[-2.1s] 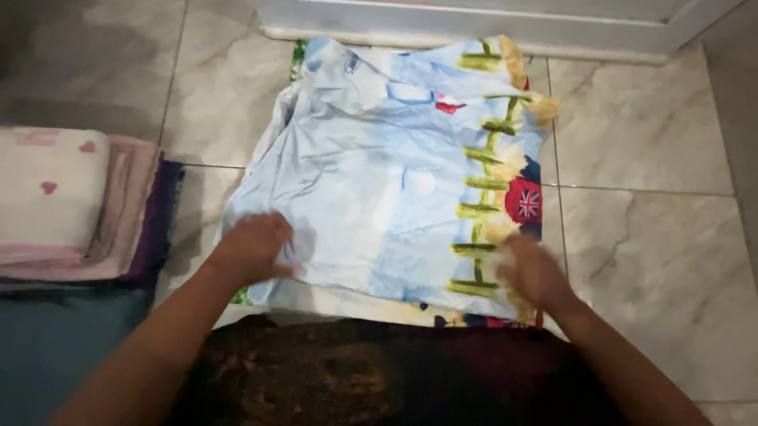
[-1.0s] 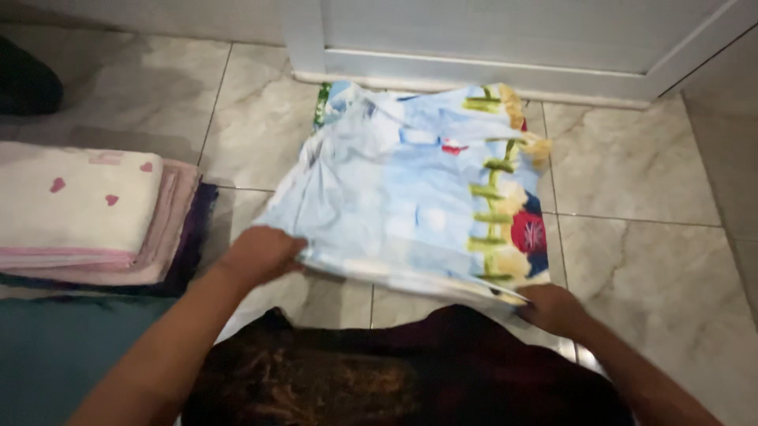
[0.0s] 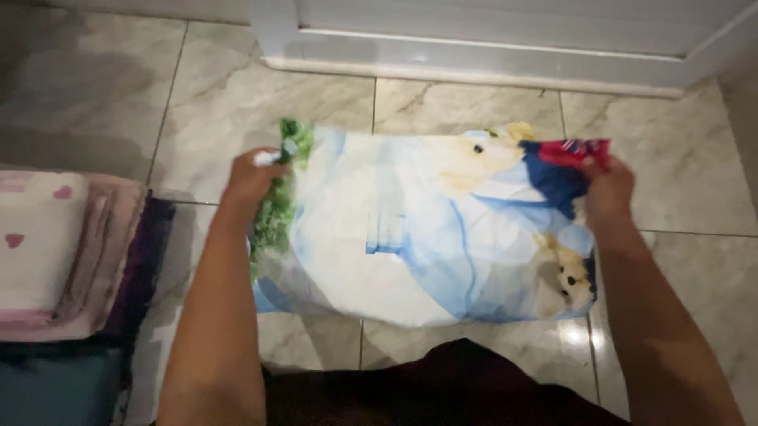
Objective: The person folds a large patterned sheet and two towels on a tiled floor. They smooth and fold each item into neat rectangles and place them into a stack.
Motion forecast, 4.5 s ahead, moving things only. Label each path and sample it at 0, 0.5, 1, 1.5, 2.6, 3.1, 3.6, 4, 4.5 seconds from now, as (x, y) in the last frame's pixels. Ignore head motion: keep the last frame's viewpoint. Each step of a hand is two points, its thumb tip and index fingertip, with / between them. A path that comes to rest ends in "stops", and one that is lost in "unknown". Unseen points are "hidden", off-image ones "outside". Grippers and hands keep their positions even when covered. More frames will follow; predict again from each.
light blue teddy-bear print sheet: (426, 222) (430, 227) (419, 220) (429, 233) (430, 248) (419, 243) (413, 250) (425, 265) (428, 275)
left hand: (288, 173)/(282, 155) (413, 220)/(414, 181) (389, 204)/(361, 167) (340, 279)/(320, 233) (272, 296)/(242, 279) (406, 297)/(404, 253) (300, 254)/(240, 244) (299, 244)/(261, 236) (298, 234)/(299, 233)
right hand: (585, 159)/(585, 156) (502, 193)/(511, 163) (473, 181)/(495, 155) (532, 268)/(552, 238) (595, 291)/(603, 294) (461, 286)/(469, 249) (538, 263)/(581, 249) (552, 271)/(571, 279) (573, 259)/(568, 247)

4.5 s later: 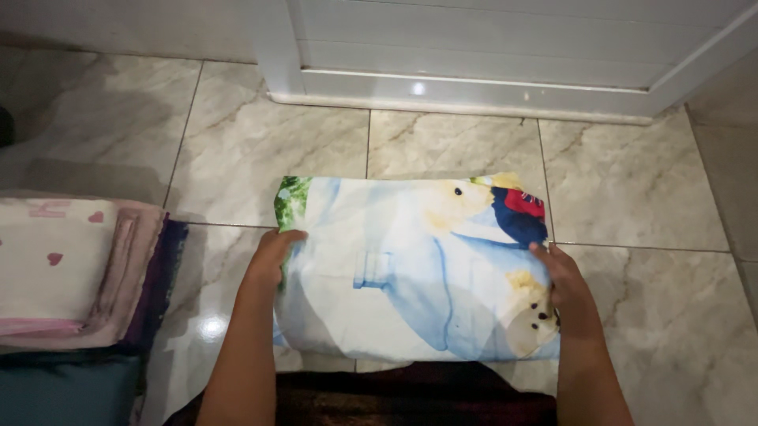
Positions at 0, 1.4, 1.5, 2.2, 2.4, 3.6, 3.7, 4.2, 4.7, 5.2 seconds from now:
light blue teddy-bear print sheet: (415, 267) (399, 234) (402, 236) (415, 233) (413, 232) (410, 202) (410, 205) (405, 210) (410, 231) (414, 244)
left hand: (305, 231)/(305, 230) (329, 308)/(316, 254) (330, 301)/(307, 254) (272, 245)/(256, 244) (297, 209)/(281, 214) (287, 125)/(288, 123) (296, 131)/(287, 127) (309, 205)/(280, 212) (288, 237)/(275, 252) (286, 256)/(273, 258)
right hand: (537, 255)/(534, 246) (499, 279)/(528, 264) (505, 274)/(536, 269) (543, 263)/(540, 254) (549, 224)/(541, 235) (541, 130)/(536, 137) (533, 140)/(534, 146) (523, 207)/(534, 211) (537, 259)/(543, 263) (544, 255)/(545, 263)

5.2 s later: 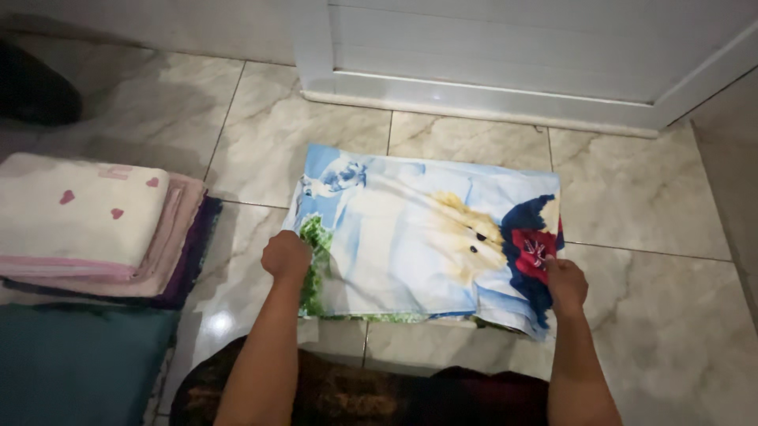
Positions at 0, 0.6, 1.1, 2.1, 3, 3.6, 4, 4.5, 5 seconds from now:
light blue teddy-bear print sheet: (426, 239) (421, 239) (423, 237) (425, 247) (422, 250) (425, 252) (421, 254) (421, 251) (428, 249)
left hand: (306, 244)/(293, 245) (313, 247)/(281, 254) (300, 277)/(281, 262) (400, 321)/(392, 305) (387, 236)/(381, 207) (427, 206)/(418, 178) (415, 212)/(406, 183) (375, 242)/(358, 221) (347, 256)/(311, 245)
right hand: (552, 256)/(553, 264) (543, 261)/(546, 276) (542, 289)/(549, 279) (440, 323)/(443, 308) (484, 251)/(493, 228) (462, 203)/(471, 182) (452, 223)/(462, 201) (474, 265)/(492, 240) (513, 274)/(542, 263)

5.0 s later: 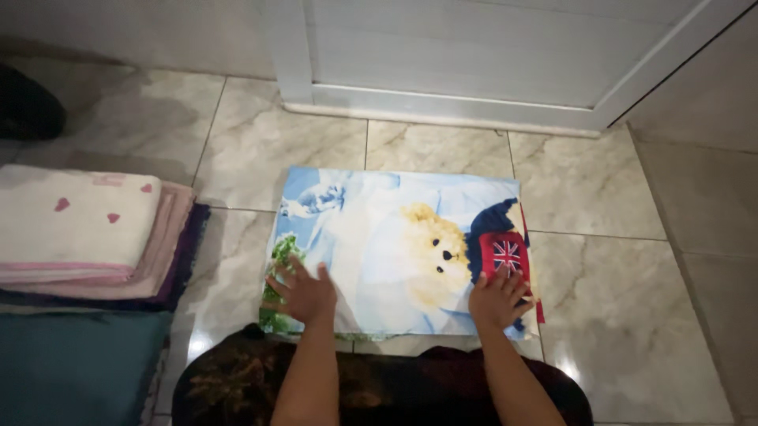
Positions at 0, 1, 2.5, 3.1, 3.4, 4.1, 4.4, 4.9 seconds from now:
light blue teddy-bear print sheet: (400, 252) (385, 251) (396, 250) (389, 253) (391, 251) (387, 252) (388, 254) (384, 261)
left hand: (323, 263)/(288, 254) (395, 241)/(387, 190) (415, 301)/(410, 282) (403, 290)/(401, 258) (360, 263)/(341, 237) (357, 267)/(334, 243) (356, 266)/(335, 243) (401, 236)/(401, 213)
right hand: (480, 271)/(505, 259) (499, 247)/(492, 235) (336, 271)/(348, 233) (411, 277)/(417, 252) (415, 271)/(427, 245) (419, 263)/(432, 238) (417, 265)/(432, 240) (405, 233)/(405, 211)

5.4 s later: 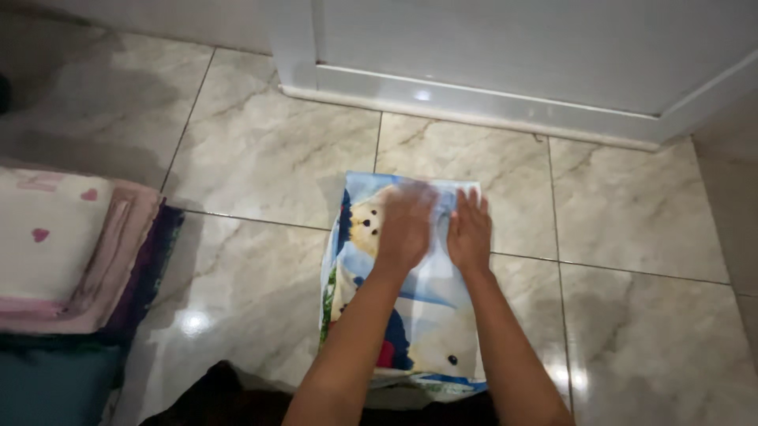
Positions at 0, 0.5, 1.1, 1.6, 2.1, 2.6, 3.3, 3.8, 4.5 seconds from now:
light blue teddy-bear print sheet: (405, 279) (408, 286) (406, 276) (405, 285) (421, 238) (411, 216) (411, 214) (411, 216) (417, 229)
left hand: (427, 217)/(434, 194) (367, 208)/(345, 185) (330, 287)/(357, 264) (308, 326)/(361, 300) (348, 232)/(349, 251) (372, 225)/(340, 203) (398, 209)/(411, 180) (423, 212)/(411, 179) (387, 198)/(345, 179)
right hand: (452, 213)/(460, 190) (444, 220)/(464, 200) (486, 292)/(454, 272) (495, 340)/(452, 316) (489, 250)/(480, 248) (472, 210)/(493, 207) (479, 201)/(497, 183) (428, 206)/(441, 183) (461, 210)/(490, 198)

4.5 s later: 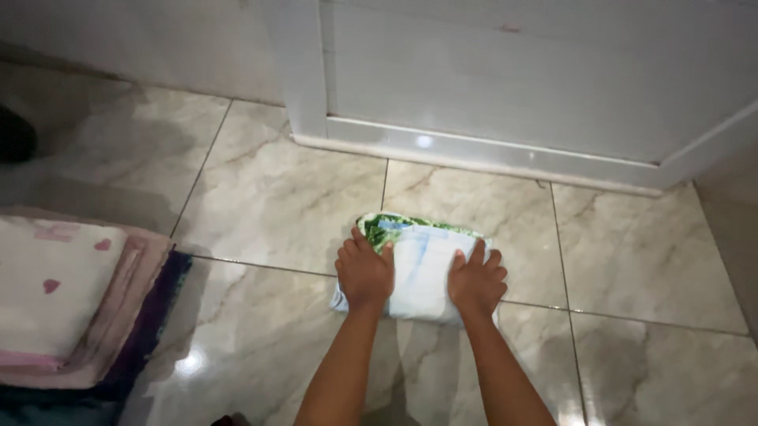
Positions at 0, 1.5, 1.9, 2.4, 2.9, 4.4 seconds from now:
light blue teddy-bear print sheet: (419, 270) (412, 354) (411, 354) (409, 344) (358, 345) outside
left hand: (392, 243)/(353, 226) (426, 345)/(424, 314) (393, 343)/(374, 310) (357, 325)/(335, 330) (286, 307)/(267, 286) outside
right hand: (458, 252)/(484, 240) (420, 339)/(419, 308) (442, 336)/(466, 309) (449, 338)/(485, 326) (434, 356)/(441, 323) outside

